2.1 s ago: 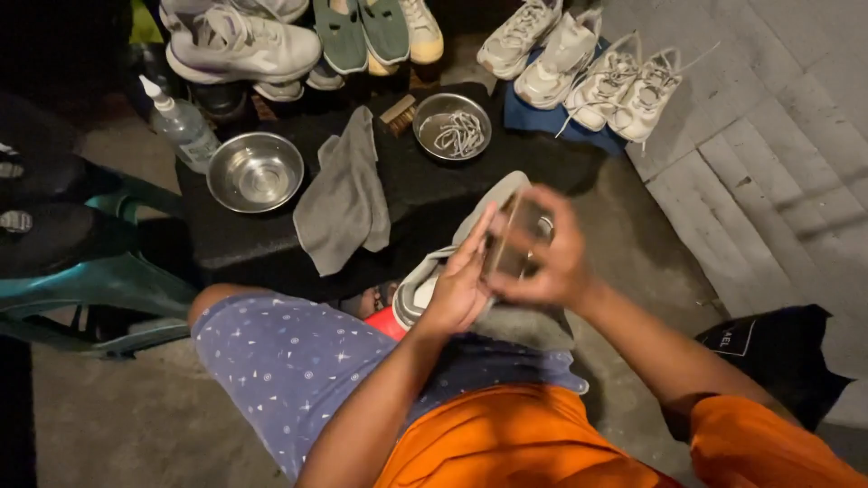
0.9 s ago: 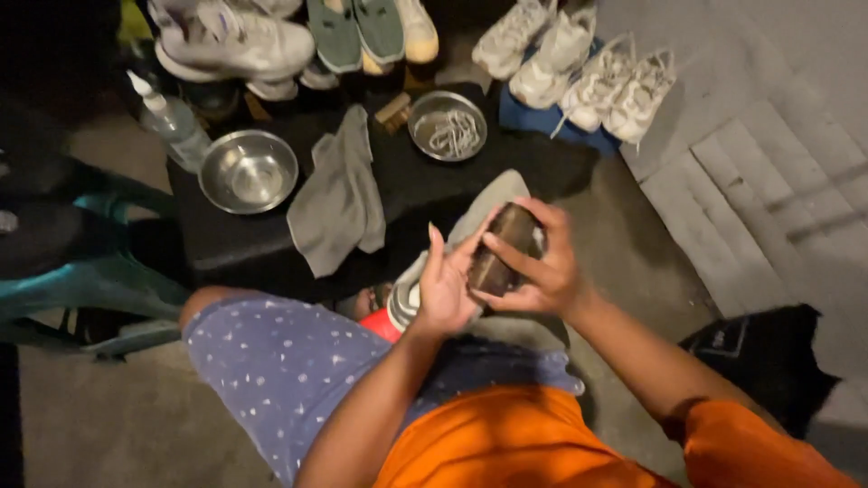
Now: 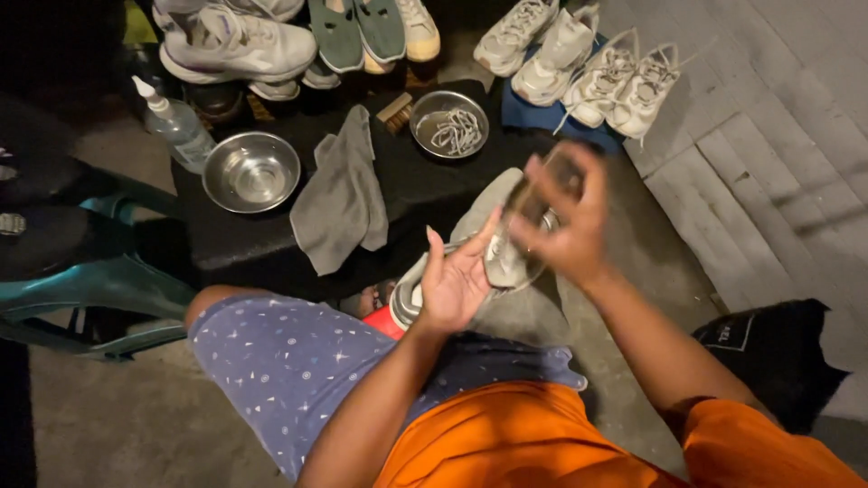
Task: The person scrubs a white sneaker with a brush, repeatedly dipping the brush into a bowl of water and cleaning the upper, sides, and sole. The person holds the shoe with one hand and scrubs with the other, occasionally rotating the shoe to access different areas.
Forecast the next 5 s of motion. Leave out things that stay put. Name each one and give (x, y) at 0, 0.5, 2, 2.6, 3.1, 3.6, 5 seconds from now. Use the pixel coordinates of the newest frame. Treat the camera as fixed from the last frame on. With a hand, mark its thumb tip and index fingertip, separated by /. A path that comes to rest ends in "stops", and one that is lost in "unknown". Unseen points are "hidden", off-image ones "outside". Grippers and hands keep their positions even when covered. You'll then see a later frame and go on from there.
wooden brush with black bristles: (542, 194) (531, 211) (524, 231) (550, 184) (554, 221) (533, 223) (523, 225)
left hand: (426, 231)/(503, 212) (502, 254)/(493, 202) (502, 252)/(494, 197) (516, 268)/(496, 198) (511, 251)/(491, 200) (522, 268)/(481, 197) (507, 264)/(474, 201)
right hand: (506, 218)/(532, 164) (501, 235)/(519, 184) (497, 265)/(504, 211) (516, 216)/(543, 163) (524, 266)/(551, 207) (503, 262)/(515, 208) (499, 260)/(502, 213)

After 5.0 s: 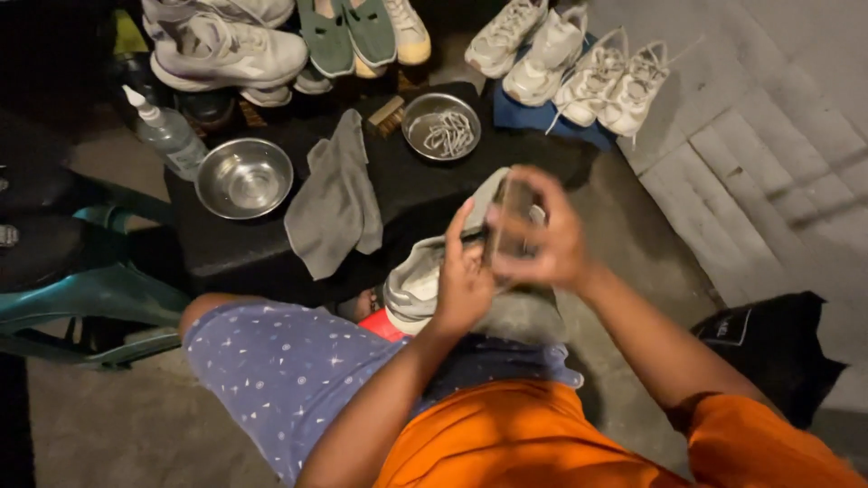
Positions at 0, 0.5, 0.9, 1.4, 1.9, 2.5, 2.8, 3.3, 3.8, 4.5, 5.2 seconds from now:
wooden brush with black bristles: (511, 228) (506, 228) (542, 171) (537, 170) (521, 189) (544, 171) (574, 152) (552, 191) (523, 203) (530, 204) (514, 264)
left hand: (497, 266)/(463, 205) (501, 264)/(452, 198) (495, 251)/(457, 197) (482, 251)/(454, 199) (486, 258)/(444, 210) (485, 252)/(437, 203) (487, 252)/(438, 205) (480, 242)/(446, 197) (461, 228)/(454, 201) (469, 233)/(458, 198) (478, 240)/(469, 216)
right hand: (489, 262)/(490, 216) (485, 276)/(488, 227) (510, 196)/(533, 149) (506, 194)/(524, 148) (491, 216)/(502, 172) (514, 196)/(535, 151) (555, 158)/(571, 120) (589, 190)/(558, 155) (556, 202)/(525, 169) (571, 210)/(534, 158) (550, 284)/(530, 196)

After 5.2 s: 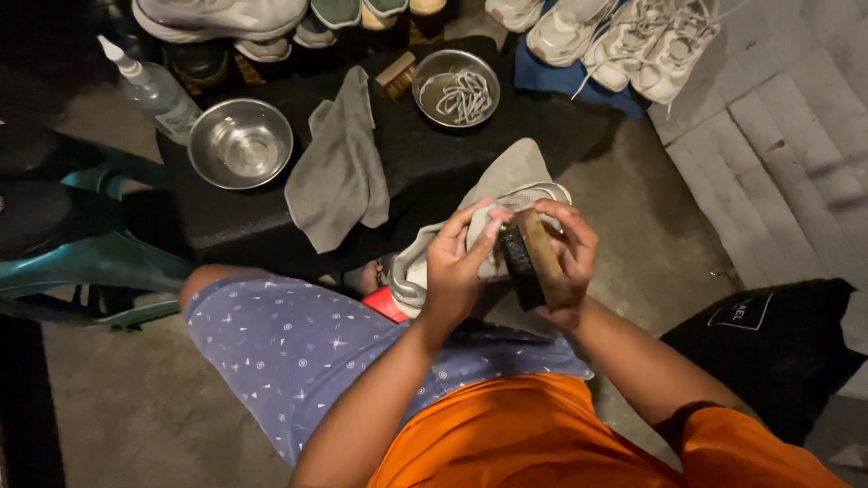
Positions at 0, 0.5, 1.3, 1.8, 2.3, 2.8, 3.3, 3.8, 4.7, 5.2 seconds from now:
wooden brush with black bristles: (533, 258) (564, 234) (551, 207) (550, 198) (549, 198) (546, 199) (573, 190) (655, 163) (547, 216) (527, 208)
left hand: (494, 227)/(486, 199) (486, 224)/(483, 198) (457, 207)/(470, 225) (447, 196)/(470, 203) (446, 192)/(473, 196) (457, 199)/(471, 203) (478, 214)/(489, 221) (474, 218)/(482, 229) (470, 218)/(490, 227) (470, 212)/(500, 229)
right hand: (573, 283)/(556, 181) (609, 271)/(590, 186) (592, 215)/(563, 169) (595, 201)/(557, 160) (593, 198)/(554, 161) (589, 199)/(553, 162) (621, 191)/(578, 154) (711, 178)/(666, 129) (551, 229)/(556, 173) (501, 241)/(534, 177)

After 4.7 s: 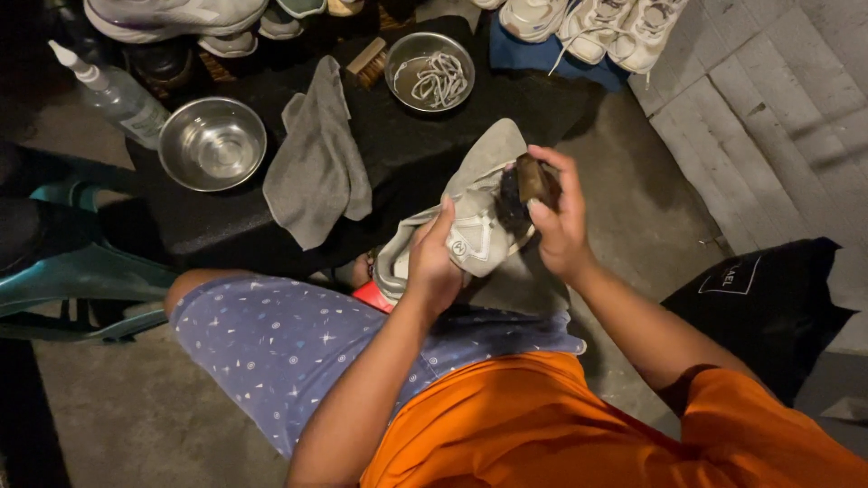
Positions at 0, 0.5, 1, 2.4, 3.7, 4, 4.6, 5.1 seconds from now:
wooden brush with black bristles: (526, 192) (506, 185) (495, 211) (556, 156) (555, 155) (543, 171) (537, 182) (522, 183)
left hand: (451, 200)/(472, 208) (448, 193)/(481, 209) (449, 192)/(485, 197) (473, 201)/(483, 196) (475, 209)/(466, 192) (463, 209)/(463, 190) (461, 212)/(447, 187) (479, 212)/(458, 189)
right hand: (531, 205)/(534, 148) (482, 221)/(510, 153) (468, 255)/(474, 192) (603, 137)/(550, 129) (611, 126)/(540, 131) (598, 145)/(542, 140) (592, 160)/(528, 149) (579, 170)/(520, 150)

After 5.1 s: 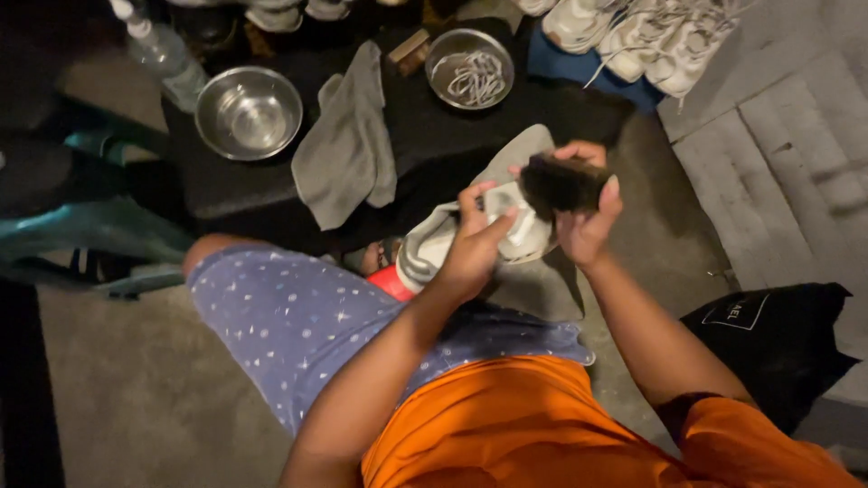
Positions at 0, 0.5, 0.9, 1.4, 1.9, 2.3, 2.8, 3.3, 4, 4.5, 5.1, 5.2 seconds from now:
white and grey sneaker: (479, 236) (490, 230) (493, 230) (491, 229) (502, 214) (495, 207) (495, 203) (495, 204) (504, 242) (504, 244) (507, 236) (504, 234)
wooden brush with black bristles: (562, 184) (528, 137) (532, 143) (541, 130) (512, 148) (503, 131) (502, 126) (516, 113) (556, 151) (587, 148) (463, 57) (457, 56)
left hand: (510, 210)/(490, 185) (474, 246)/(486, 177) (477, 262)/(482, 188) (488, 230)/(499, 173) (473, 148)/(481, 132) (436, 137)/(454, 132) (395, 121)/(451, 132) (471, 179)/(464, 143) (540, 196)/(537, 199) (518, 206)/(512, 170) (507, 195)/(486, 156) (506, 194)/(491, 160)
right hand: (623, 177)/(563, 152) (557, 113)/(517, 116) (563, 116)/(531, 109) (572, 105)/(534, 118) (529, 132)/(497, 124) (505, 103)/(480, 122) (500, 102)/(480, 122) (528, 75)/(494, 107) (616, 132)/(563, 119) (654, 139)/(592, 113) (448, 72)/(454, 37) (446, 70)/(451, 35)

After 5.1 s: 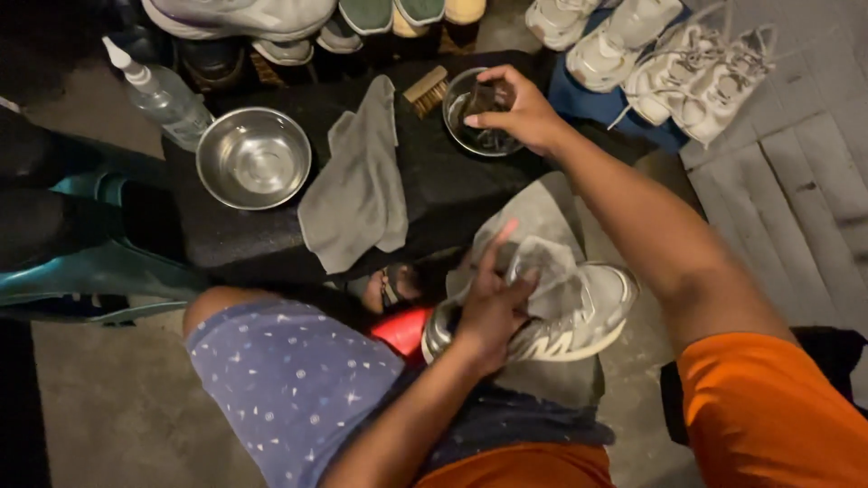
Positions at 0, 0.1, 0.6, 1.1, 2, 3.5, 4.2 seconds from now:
white and grey sneaker: (534, 316) (530, 311) (534, 300) (532, 296) (541, 313) (553, 327) (547, 324)
wooden brush with black bristles: (487, 106) (480, 102) (483, 118) (477, 115) (516, 79) (508, 82) (501, 86)
left hand: (537, 274)/(514, 223) (535, 271)/(516, 225) (533, 256)/(521, 217) (534, 251)/(524, 214) (543, 271)/(554, 252) (548, 283)/(562, 261) (540, 283)/(552, 256)
right hand: (470, 120)/(479, 84) (467, 116)/(474, 79) (488, 149)/(467, 96) (477, 148)/(458, 85) (528, 48)/(511, 64) (527, 45)/(510, 77) (506, 51)/(510, 59)

